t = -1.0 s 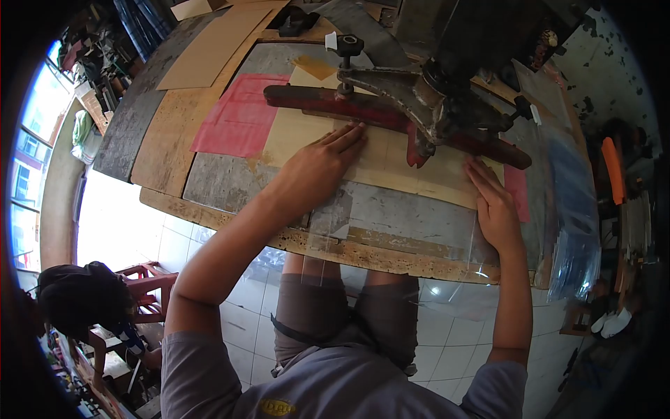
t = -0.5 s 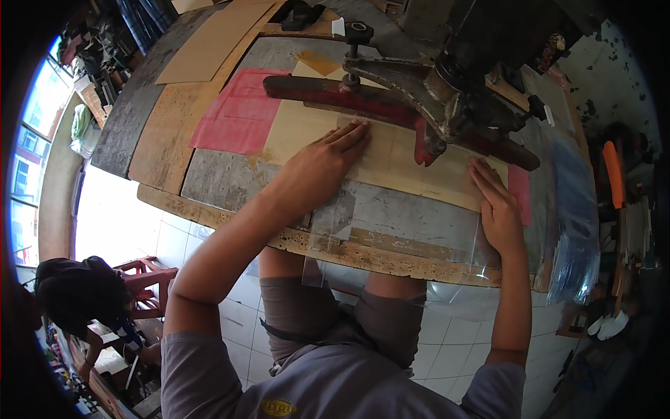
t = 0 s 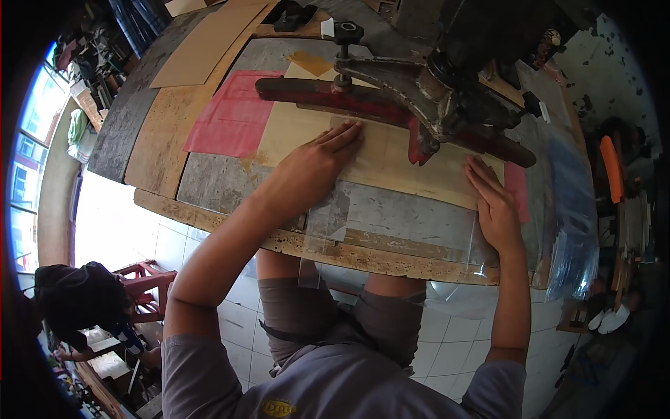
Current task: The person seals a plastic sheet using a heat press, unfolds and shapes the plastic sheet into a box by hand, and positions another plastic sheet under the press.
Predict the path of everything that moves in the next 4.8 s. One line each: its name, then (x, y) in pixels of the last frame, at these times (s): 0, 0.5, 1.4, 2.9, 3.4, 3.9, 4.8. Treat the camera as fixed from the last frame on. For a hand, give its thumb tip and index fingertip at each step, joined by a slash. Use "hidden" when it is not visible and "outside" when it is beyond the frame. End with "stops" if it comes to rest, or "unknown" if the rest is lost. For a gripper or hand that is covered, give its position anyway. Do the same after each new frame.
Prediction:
clear plastic sheet: (404, 209) (405, 211) (401, 227) (379, 221) stops
left hand: (332, 162)/(362, 132) (333, 161)/(361, 133) (304, 199)/(317, 172) (280, 249)/(278, 219) stops
right hand: (482, 192)/(469, 166) (485, 192)/(471, 167) (486, 230)/(489, 196) (509, 275)/(502, 253) stops

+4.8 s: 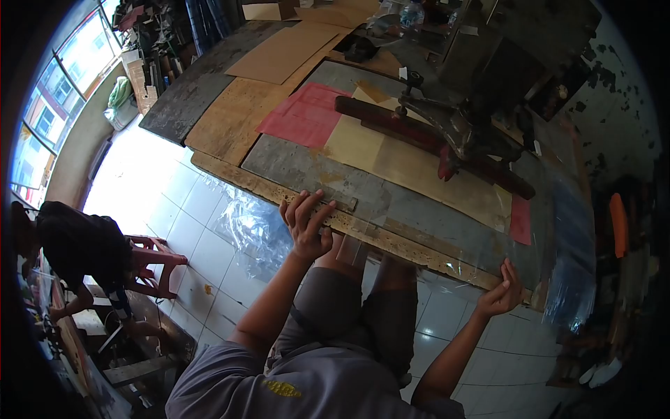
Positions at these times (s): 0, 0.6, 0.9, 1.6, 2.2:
clear plastic sheet: (408, 217) (442, 219) (442, 218) (440, 218) (436, 217)

